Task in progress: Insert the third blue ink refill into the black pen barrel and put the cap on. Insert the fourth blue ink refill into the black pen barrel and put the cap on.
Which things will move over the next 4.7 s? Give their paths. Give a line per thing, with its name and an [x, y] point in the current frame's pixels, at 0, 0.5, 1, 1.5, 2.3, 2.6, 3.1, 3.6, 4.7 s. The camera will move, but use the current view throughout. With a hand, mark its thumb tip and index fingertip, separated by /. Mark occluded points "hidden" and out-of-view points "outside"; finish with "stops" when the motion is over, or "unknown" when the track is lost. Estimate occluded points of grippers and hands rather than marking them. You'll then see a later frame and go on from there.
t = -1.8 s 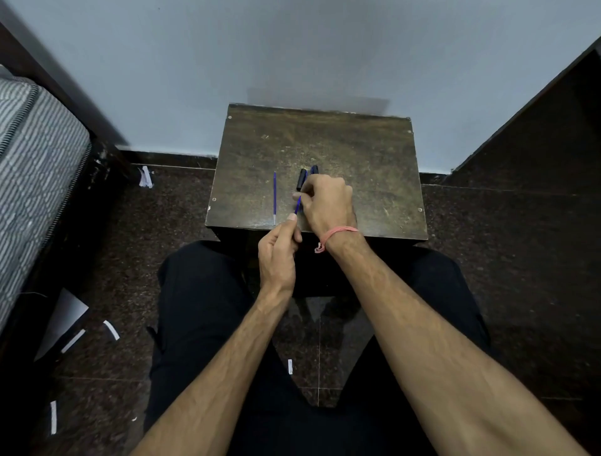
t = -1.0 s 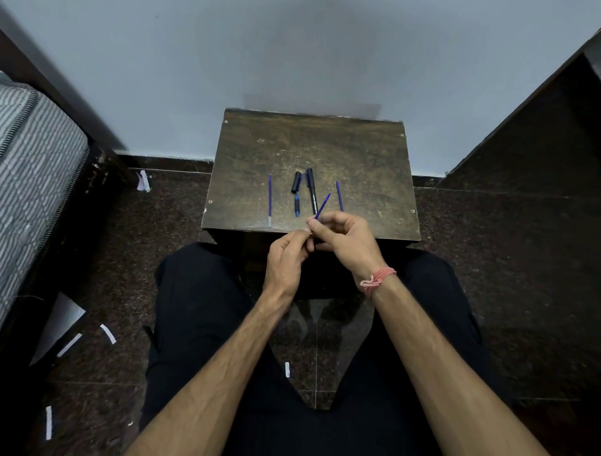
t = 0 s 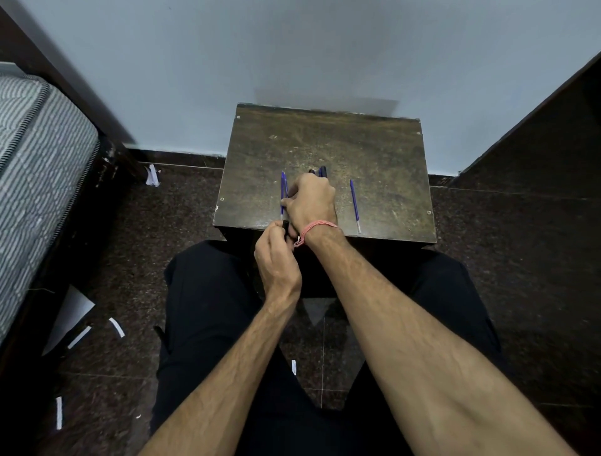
black pen barrel: [285, 228] [292, 230] [327, 227] [327, 231] [336, 237] [340, 245] [343, 248] [342, 249] [335, 246]
blue ink refill: [355, 206] [359, 203] [362, 201] [376, 213] [374, 213] [383, 218] [382, 218] [364, 222] [340, 225]
left hand: [277, 229]/[293, 245] [284, 232]/[305, 237] [326, 234]/[328, 223] [330, 237]/[328, 226] [335, 243]/[337, 230] [339, 252]/[339, 238] [345, 255]/[345, 241] [344, 255]/[344, 241] [331, 243]/[336, 229]
right hand: [287, 198]/[291, 196] [328, 186]/[331, 186] [361, 238]/[360, 219] [384, 238]/[374, 235] [361, 243]/[358, 225] [361, 229]/[361, 223] [360, 230]/[360, 224] [347, 245]/[345, 237] [354, 236]/[347, 232]

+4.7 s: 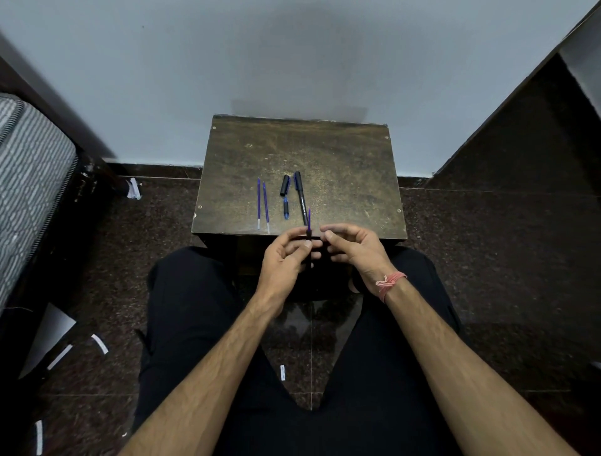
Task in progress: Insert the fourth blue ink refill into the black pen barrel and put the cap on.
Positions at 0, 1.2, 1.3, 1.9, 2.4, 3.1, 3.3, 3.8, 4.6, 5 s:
black pen barrel: [310, 246] [268, 232] [281, 233] [315, 252] [316, 252] [319, 253] stops
blue ink refill: [309, 224] [272, 215] [286, 216] [329, 239] [326, 241] hidden hidden hidden hidden hidden
blue-tipped pen grip section: [285, 208] [303, 221] [305, 223] [350, 222] [341, 225] [329, 237] stops
left hand: [307, 243]/[310, 230] [264, 241]/[270, 225] [276, 243]/[282, 227] [308, 257]/[320, 243] [308, 255]/[319, 243] [315, 256]/[323, 246] [319, 258]/[324, 248] [327, 261]/[325, 249] stops
right hand: [328, 236]/[322, 232] [295, 224]/[288, 220] [310, 226]/[305, 208] [350, 226]/[344, 215] [340, 230]/[335, 221] [325, 240]/[327, 238] [334, 232]/[329, 225] [328, 235]/[333, 232] [334, 231]/[327, 228] [329, 236]/[328, 230]

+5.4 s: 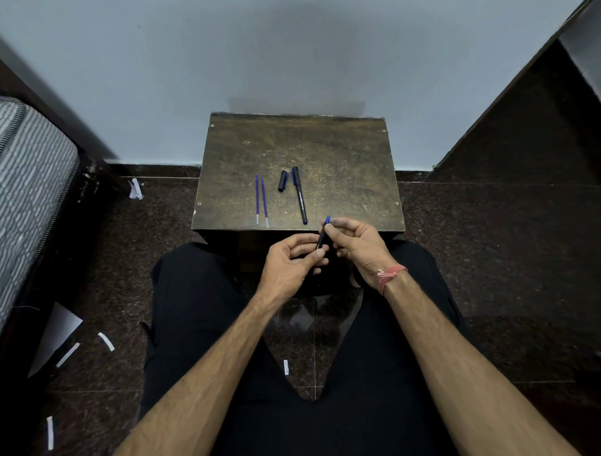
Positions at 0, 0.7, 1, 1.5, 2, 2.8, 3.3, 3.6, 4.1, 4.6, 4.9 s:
black pen barrel: [318, 249] [320, 249] [320, 249] [320, 247] [297, 240] [277, 228] [306, 237] [310, 237] [311, 238] [314, 241] [310, 233]
blue-tipped pen grip section: [324, 230] [325, 231] [325, 230] [327, 229] [299, 215] [277, 211] [315, 225] [319, 225] [320, 226] hidden hidden
dark blue pen cap: [283, 181] [283, 181] [283, 181] [283, 181] [283, 181] [277, 191] [330, 212] [338, 210] [339, 209] [323, 224] [320, 215]
left hand: [323, 250]/[321, 239] [324, 254]/[322, 240] [325, 254]/[322, 240] [325, 254]/[322, 241] [303, 234]/[297, 227] [280, 227]/[275, 225] [304, 239]/[305, 235] [309, 241]/[310, 234] [309, 241]/[311, 235] [309, 248]/[315, 246] [308, 239]/[314, 236]
right hand: [326, 228]/[324, 225] [325, 229]/[323, 224] [324, 229]/[322, 222] [323, 229]/[322, 224] [321, 218]/[318, 215] [284, 198]/[284, 201] [329, 218]/[327, 206] [338, 216]/[336, 207] [337, 215]/[332, 209] [322, 231]/[314, 227] [316, 231]/[310, 227]

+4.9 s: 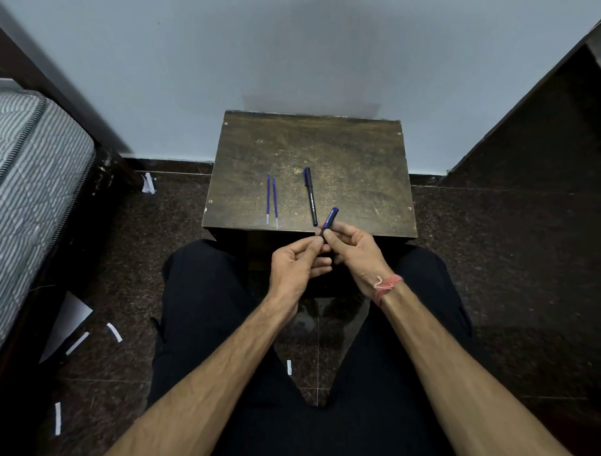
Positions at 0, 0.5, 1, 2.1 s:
black pen barrel: [320, 235] [340, 195] [320, 198] [344, 205]
blue ink refill: [268, 198] [268, 198] [280, 185] [286, 188]
blue ink refill: [275, 201] [275, 201] [283, 187] [289, 189]
dark blue pen cap: [331, 218] [333, 180] [316, 175] [343, 185]
capped black pen: [311, 196] [311, 196] [308, 195] [336, 195]
left hand: [317, 242]/[323, 239] [268, 193]/[256, 196] [284, 192]/[279, 187] [288, 194]/[283, 189]
right hand: [326, 234]/[319, 229] [335, 187]/[338, 186] [303, 189]/[316, 188] [333, 203]/[344, 193]

